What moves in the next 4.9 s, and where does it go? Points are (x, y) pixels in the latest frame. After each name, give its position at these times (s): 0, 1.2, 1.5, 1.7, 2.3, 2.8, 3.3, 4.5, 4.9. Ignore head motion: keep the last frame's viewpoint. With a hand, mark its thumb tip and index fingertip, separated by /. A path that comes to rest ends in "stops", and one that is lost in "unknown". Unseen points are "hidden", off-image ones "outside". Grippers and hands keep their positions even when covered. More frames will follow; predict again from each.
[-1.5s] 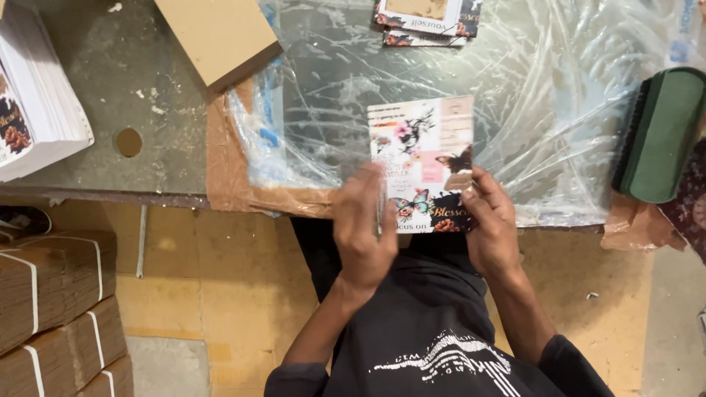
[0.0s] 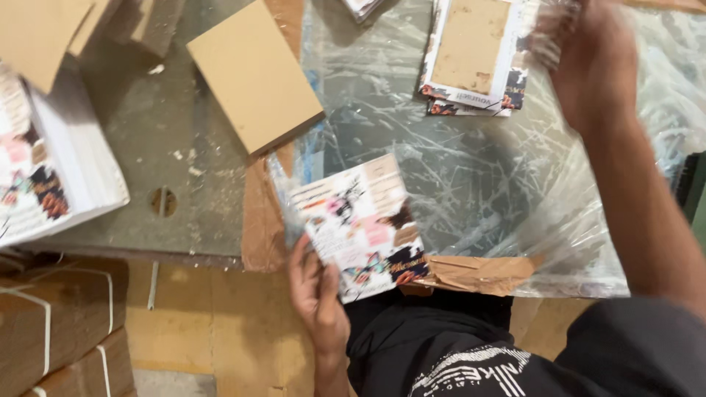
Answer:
board wrapped in butterfly-print paper: (359, 229) (453, 74) stops
board wrapped in butterfly-print paper: (362, 7) (362, 7) outside outside (480, 233) (448, 249) (437, 234) (465, 204) (381, 227)
left hand: (331, 267)/(306, 235) outside outside outside (446, 216)/(457, 197) (413, 236)/(411, 201) (405, 224)/(404, 200) unknown
right hand: (573, 2)/outside (601, 258)/(596, 232) (592, 253)/(587, 229) (590, 252)/(586, 228) (497, 236)/(501, 187) (462, 227)/(449, 195) (425, 230)/(409, 202) (459, 190)/(439, 149) (380, 195)/(383, 187)

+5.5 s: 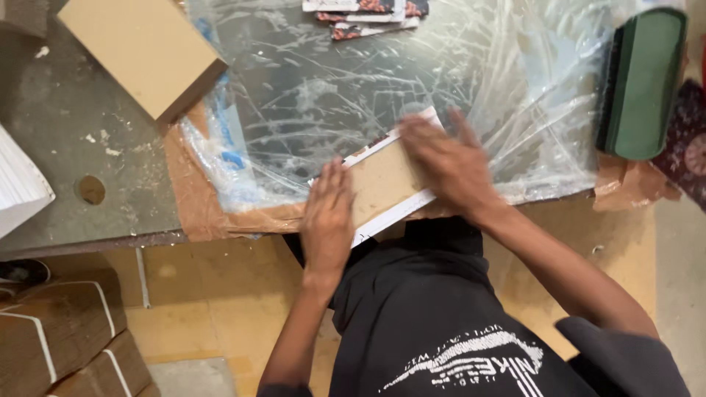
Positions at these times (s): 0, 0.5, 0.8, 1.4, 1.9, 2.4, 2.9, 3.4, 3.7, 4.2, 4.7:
board wrapped in butterfly-print paper: (381, 180) (396, 160) (379, 167) (391, 161) (393, 178) (395, 177) (382, 178) (386, 173) (386, 167) (385, 172) (393, 173)
left hand: (353, 193)/(345, 164) (335, 191)/(307, 164) (351, 164)/(344, 142) (348, 130)/(365, 138) (379, 144)/(360, 88) (357, 158)/(349, 121) (380, 217)/(334, 180) (331, 156)/(352, 157) (349, 147)/(356, 141) (369, 146)/(341, 89) (362, 145)/(355, 112)
right hand: (416, 160)/(396, 134) (384, 193)/(366, 126) (391, 146)/(406, 118) (433, 106)/(423, 112) (413, 133)/(405, 109) (426, 127)/(416, 95) (394, 188)/(379, 156) (433, 121)/(422, 136) (424, 120)/(415, 119) (403, 128)/(395, 106) (401, 135)/(381, 106)

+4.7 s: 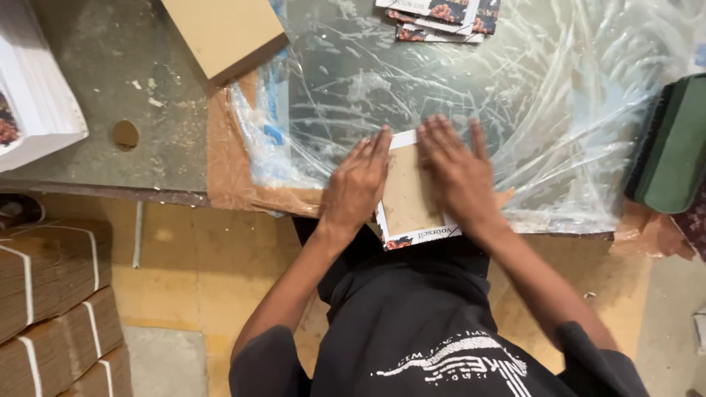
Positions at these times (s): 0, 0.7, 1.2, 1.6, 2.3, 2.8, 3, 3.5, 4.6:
board wrapped in butterfly-print paper: (416, 187) (426, 114) outside stops
board wrapped in butterfly-print paper: hidden hidden outside outside (491, 67) outside outside (517, 140) (422, 171)
left hand: (388, 155)/(388, 122) (390, 156)/(359, 108) outside outside (469, 54)/(510, 53) outside outside (493, 156)/(564, 74) (397, 160)/(386, 136)
right hand: (428, 152)/(414, 120) (535, 156)/(526, 130) (589, 175)/(588, 144) (585, 154)/(576, 130) (494, 155)/(598, 84) (667, 202)/(682, 195) (680, 202)/(702, 207) (525, 172)/(535, 158) (448, 152)/(432, 125)

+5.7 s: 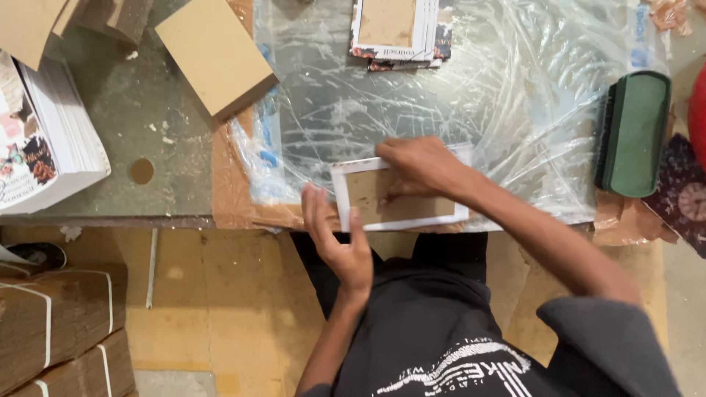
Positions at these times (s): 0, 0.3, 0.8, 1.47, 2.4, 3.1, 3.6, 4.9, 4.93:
board wrapped in butterfly-print paper: (403, 193) (418, 185) (407, 202) (401, 202) (419, 207) (418, 216) (419, 216) (426, 201) (426, 199)
left hand: (355, 207)/(329, 188) (396, 208)/(385, 188) (389, 203)/(379, 176) (335, 226)/(340, 203) (378, 184)/(387, 206) (403, 196)/(402, 160) (384, 203)/(395, 172) (398, 184)/(396, 178) (402, 183)/(395, 173)
right hand: (388, 202)/(383, 151) (441, 178)/(435, 147) (429, 187)/(415, 169) (462, 182)/(457, 160) (461, 177)/(454, 183) (431, 188)/(422, 168) (435, 195)/(423, 171) (464, 176)/(455, 176) (460, 175)/(453, 171)

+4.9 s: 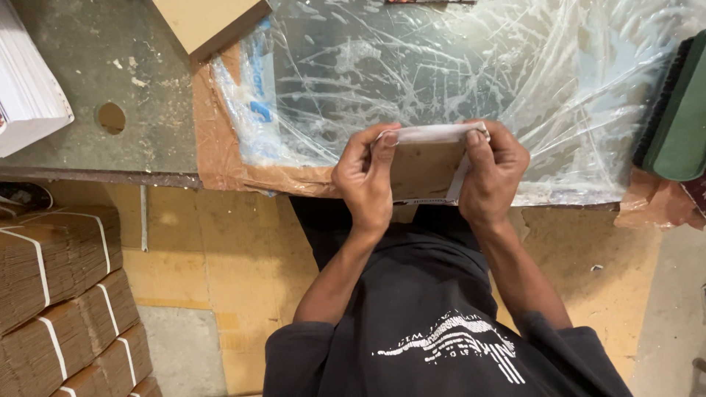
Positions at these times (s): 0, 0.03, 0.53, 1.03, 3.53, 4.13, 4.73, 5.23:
board wrapped in butterfly-print paper: (427, 165) (426, 163) (423, 177) (422, 168) outside outside outside hidden
left hand: (396, 138)/(394, 129) (401, 137)/(394, 123) (404, 149)/(405, 109) (377, 156)/(383, 122) unknown
right hand: (476, 132)/(465, 131) (471, 131)/(463, 126) (435, 138)/(422, 114) (460, 140)/(449, 111) (568, 159)/(586, 123) (482, 152)/(468, 127) (450, 107)/(440, 91) (501, 109)/(499, 81)

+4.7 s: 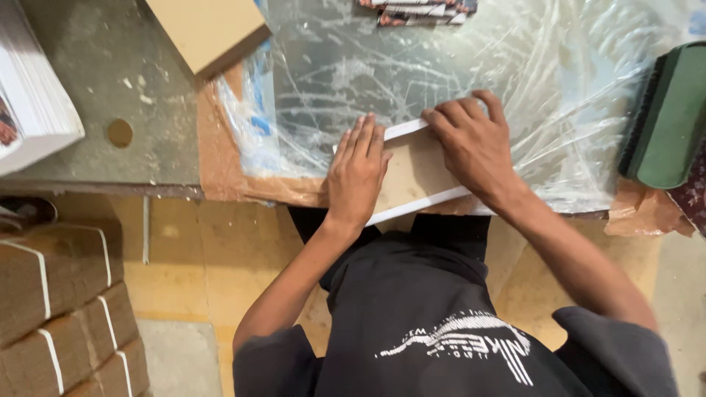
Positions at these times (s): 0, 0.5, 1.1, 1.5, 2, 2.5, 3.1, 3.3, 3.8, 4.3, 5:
board wrapped in butterfly-print paper: (410, 171) (418, 170) (398, 150) (421, 207) (414, 181) (409, 186) (395, 167) (420, 176) (428, 171) (414, 176) (407, 209)
left hand: (389, 155)/(379, 125) (355, 187)/(353, 165) (401, 189)/(346, 151) (400, 192)/(414, 174) (394, 179)/(390, 144) (388, 186)/(383, 154) (353, 184)/(314, 156) (373, 164)/(373, 144) (388, 129)/(393, 137) (407, 153)/(388, 90) (369, 191)/(372, 158)
right hand: (439, 130)/(429, 115) (488, 131)/(484, 105) (410, 152)/(423, 119) (443, 177)/(433, 156) (441, 164)/(437, 142) (432, 183)/(417, 155) (387, 170)/(409, 135) (437, 156)/(448, 132) (479, 131)/(463, 134) (450, 148)/(441, 128) (450, 180)/(446, 147)

